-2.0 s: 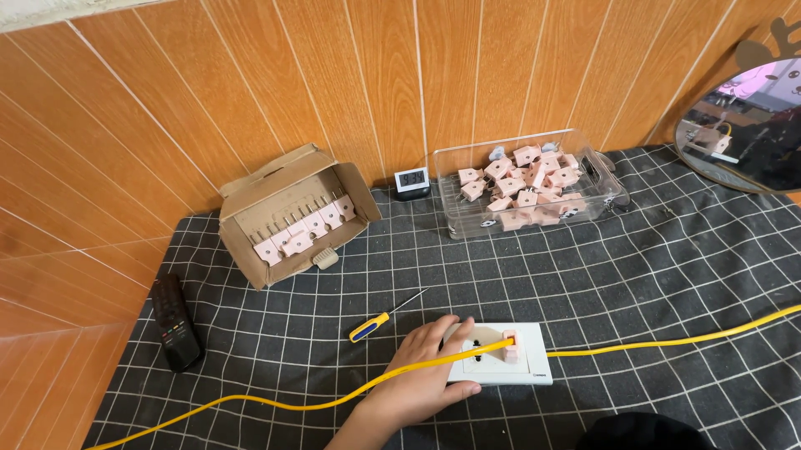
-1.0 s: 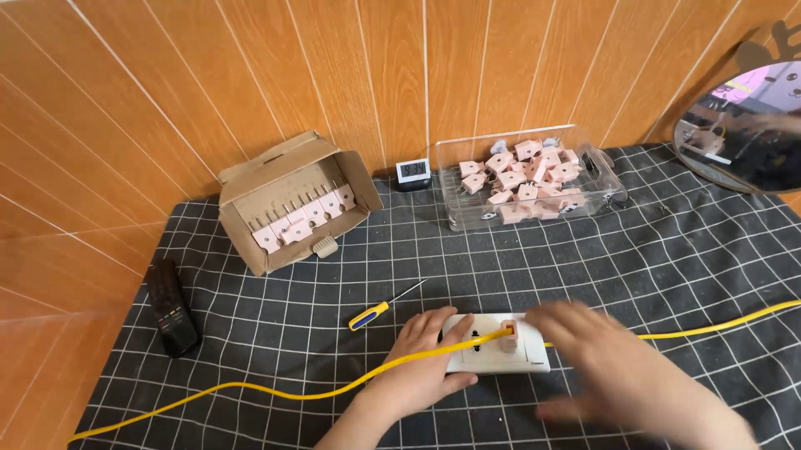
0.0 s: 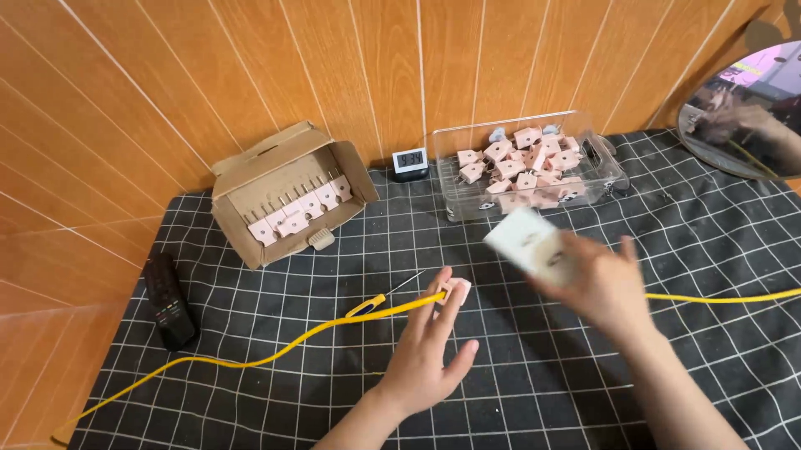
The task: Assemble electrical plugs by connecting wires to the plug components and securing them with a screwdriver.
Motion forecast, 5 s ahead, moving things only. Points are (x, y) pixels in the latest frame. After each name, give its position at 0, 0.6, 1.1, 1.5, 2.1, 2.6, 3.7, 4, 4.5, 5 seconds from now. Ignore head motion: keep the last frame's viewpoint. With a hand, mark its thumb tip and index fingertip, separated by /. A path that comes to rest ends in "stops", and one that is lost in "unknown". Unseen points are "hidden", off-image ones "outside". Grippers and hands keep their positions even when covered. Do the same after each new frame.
white double socket: (536, 247) (604, 232) (609, 243) stops
yellow and blue screwdriver: (377, 300) (377, 300) (377, 300) (376, 306) (432, 322) (421, 312) (415, 306) (420, 307) (420, 303) (415, 303)
yellow cable: (263, 361) (265, 364) (281, 390) (284, 369) (290, 373) (284, 373) stops
pink plug casing: (456, 291) (458, 279) (488, 297) (492, 283) (491, 292) (486, 291) (488, 288) (486, 288) (486, 282) (482, 282)
left hand: (475, 343)/(463, 286) (485, 351)/(465, 281) (490, 395)/(491, 310) (378, 312)/(375, 288) (433, 329)/(434, 314) (417, 318)/(425, 305) (410, 314)/(420, 282) (426, 317)/(423, 286) (422, 313)/(422, 277) (413, 311)/(420, 280)
right hand: (534, 281)/(561, 236) (582, 251)/(633, 236) (493, 290)/(479, 305) (507, 282)/(494, 263) (505, 287)/(482, 270) (501, 292)/(482, 271) (495, 291)/(488, 282) (493, 291)/(490, 283) (489, 295)/(490, 277) (488, 296)/(487, 283)

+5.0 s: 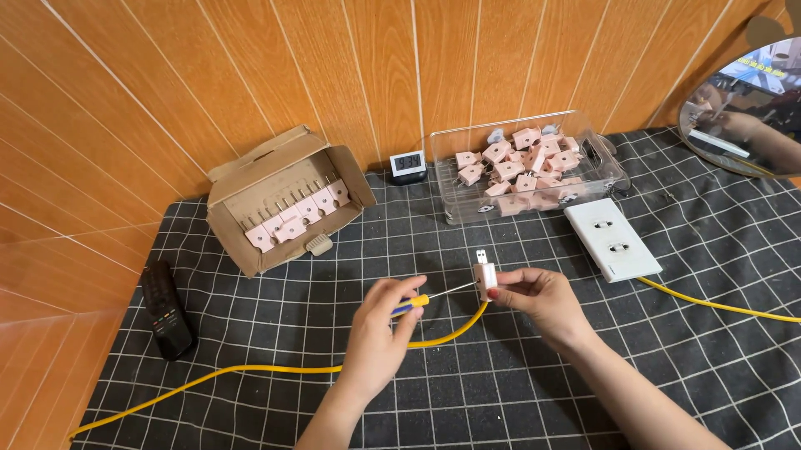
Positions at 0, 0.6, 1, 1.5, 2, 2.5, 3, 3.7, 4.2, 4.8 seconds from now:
left hand: (417, 310)/(424, 279) (407, 297)/(416, 296) (407, 295)/(420, 299) (424, 308)/(422, 281) (421, 312)/(424, 271) (419, 307)/(422, 274) (415, 300)/(424, 292) (418, 309)/(423, 270) (414, 298)/(419, 281) (430, 312)/(428, 285)

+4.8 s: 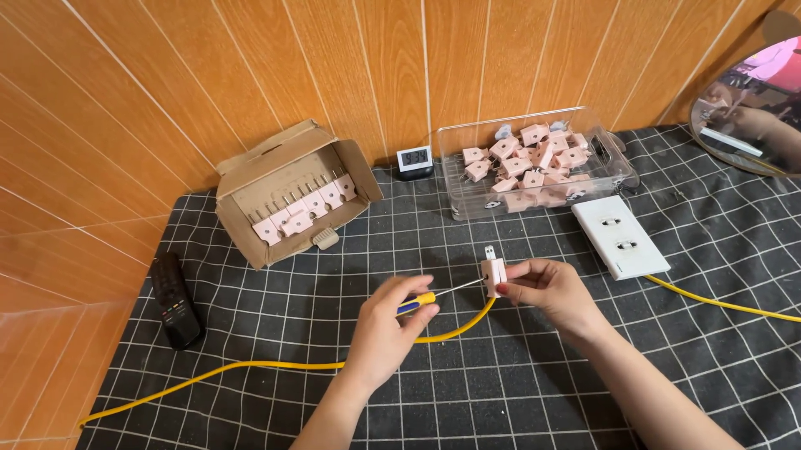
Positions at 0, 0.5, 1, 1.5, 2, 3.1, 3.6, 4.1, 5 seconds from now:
yellow and blue screwdriver: (425, 299) (424, 296) (411, 295) (454, 337) (450, 332) (444, 326) (455, 343) (426, 301) (425, 301)
pink plug casing: (494, 278) (494, 277) (487, 283) (485, 286) (503, 270) (546, 254) stops
pink plug casing half: hidden hidden hidden hidden (465, 300) (518, 259) (524, 253) stops
metal plug prong: hidden hidden hidden hidden (485, 265) (476, 259) (497, 280) stops
metal plug prong: hidden hidden hidden hidden (479, 266) (471, 260) (491, 280) (488, 273) (489, 273)
left hand: (434, 307)/(432, 281) (425, 305)/(432, 279) (401, 286)/(415, 292) (457, 343)/(449, 340) (450, 339)/(441, 332) (446, 332)/(440, 324) (456, 351)/(447, 343) (431, 306)/(431, 292) (426, 308)/(431, 295)
right hand: (500, 290)/(500, 280) (499, 290)/(499, 280) (494, 295)/(492, 287) (494, 299)/(491, 288) (516, 275)/(515, 269) (502, 294)/(516, 247) (505, 281)/(499, 277) stops

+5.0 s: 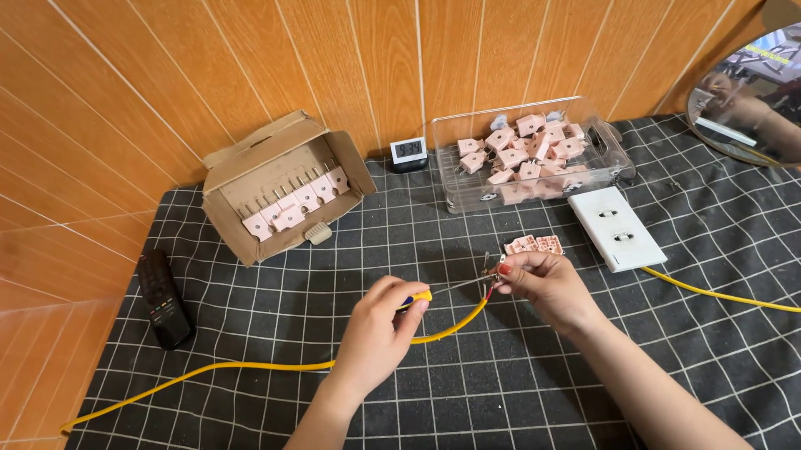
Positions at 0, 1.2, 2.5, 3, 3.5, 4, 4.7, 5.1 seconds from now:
yellow and blue screwdriver: (422, 296) (425, 297) (429, 319) (443, 338) stops
metal plug prong: (498, 271) (499, 271) (498, 271) (491, 268) (491, 272) (490, 271) (499, 315) (499, 315)
left hand: (424, 303)/(429, 290) (420, 299)/(429, 293) (449, 334)/(431, 324) (446, 344)/(438, 339) stops
right hand: (506, 272)/(501, 268) (503, 273)/(500, 271) (503, 273)/(498, 270) (499, 271)/(493, 268) (500, 275)/(490, 273) (497, 278)/(489, 271) (504, 273)/(494, 279) (497, 283)/(489, 283)

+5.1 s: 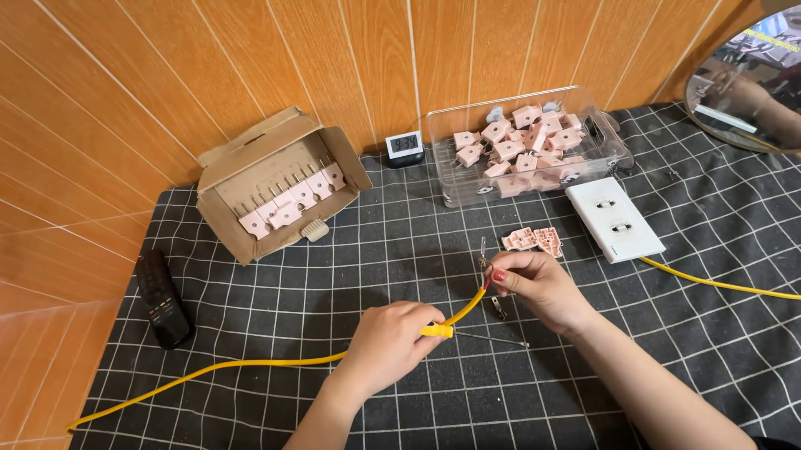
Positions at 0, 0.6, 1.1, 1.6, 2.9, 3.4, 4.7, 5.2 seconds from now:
yellow and blue screwdriver: (442, 331) (443, 332) (443, 334) (434, 327) (446, 338) (414, 287) (419, 293) (419, 291)
metal plug prong: (483, 254) (484, 254) (486, 261) (486, 269) (497, 263) stops
left hand: (445, 337)/(438, 328) (443, 337)/(438, 326) (438, 339)/(435, 329) (431, 333)/(426, 325) (447, 343)/(442, 332) (413, 292)/(416, 280) (422, 304)/(426, 274) (421, 298)/(427, 278)
right hand: (494, 277)/(486, 276) (497, 272)/(490, 276) (501, 262)/(493, 275) (495, 280)/(494, 283) (502, 267)/(487, 258) (499, 264)/(485, 261) (493, 267)/(486, 270) (493, 266)/(486, 266)

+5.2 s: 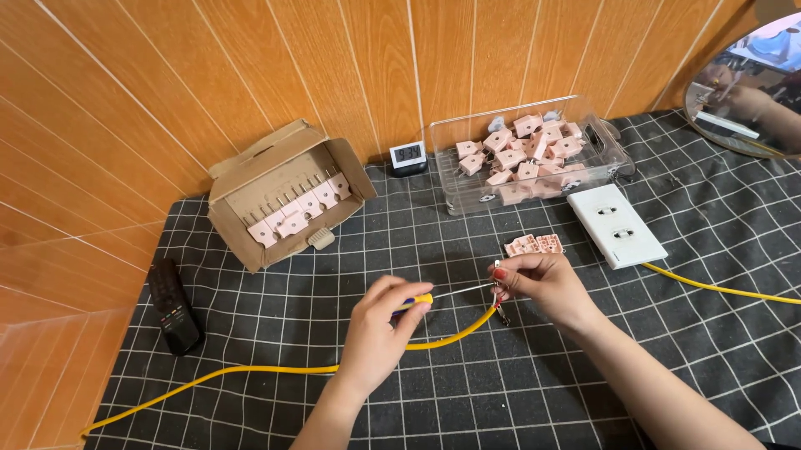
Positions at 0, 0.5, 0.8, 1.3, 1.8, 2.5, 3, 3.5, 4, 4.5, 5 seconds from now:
yellow and blue screwdriver: (423, 299) (443, 332) (444, 333) (455, 386) (454, 348) (452, 346) (450, 345) (445, 341) (440, 337) stops
yellow cable: (295, 370) (295, 373) (296, 372) (300, 392) stops
pink plug casing: (549, 245) (549, 245) (549, 245) (549, 245) (549, 245) (540, 245) (524, 256) (526, 261) (484, 293) (474, 330) (472, 333)
pink plug casing half: (522, 246) (522, 246) (522, 246) (522, 246) (522, 246) (516, 245) (498, 251) stops
metal plug prong: (497, 275) (497, 266) (497, 263) (494, 264) (478, 327) (472, 329) (470, 327) (466, 321) (469, 316) (468, 326) (465, 325)
left hand: (425, 306)/(431, 286) (458, 349)/(447, 331) (447, 337)/(442, 331) (463, 403)/(455, 398) (450, 339)/(473, 318) (450, 336)/(464, 327) (447, 338)/(465, 326) (440, 327)/(457, 322) (450, 323)/(462, 316) (452, 325)/(463, 320) (442, 321)/(460, 317)
right hand: (497, 273)/(490, 273) (504, 266)/(493, 260) (507, 266)/(499, 261) (504, 266)/(500, 262) (480, 331)/(473, 326) (518, 273)/(524, 239) (507, 276)/(524, 232) (534, 278)/(528, 245) (483, 295)/(470, 296) (471, 342)/(464, 345) (472, 339)/(474, 348)

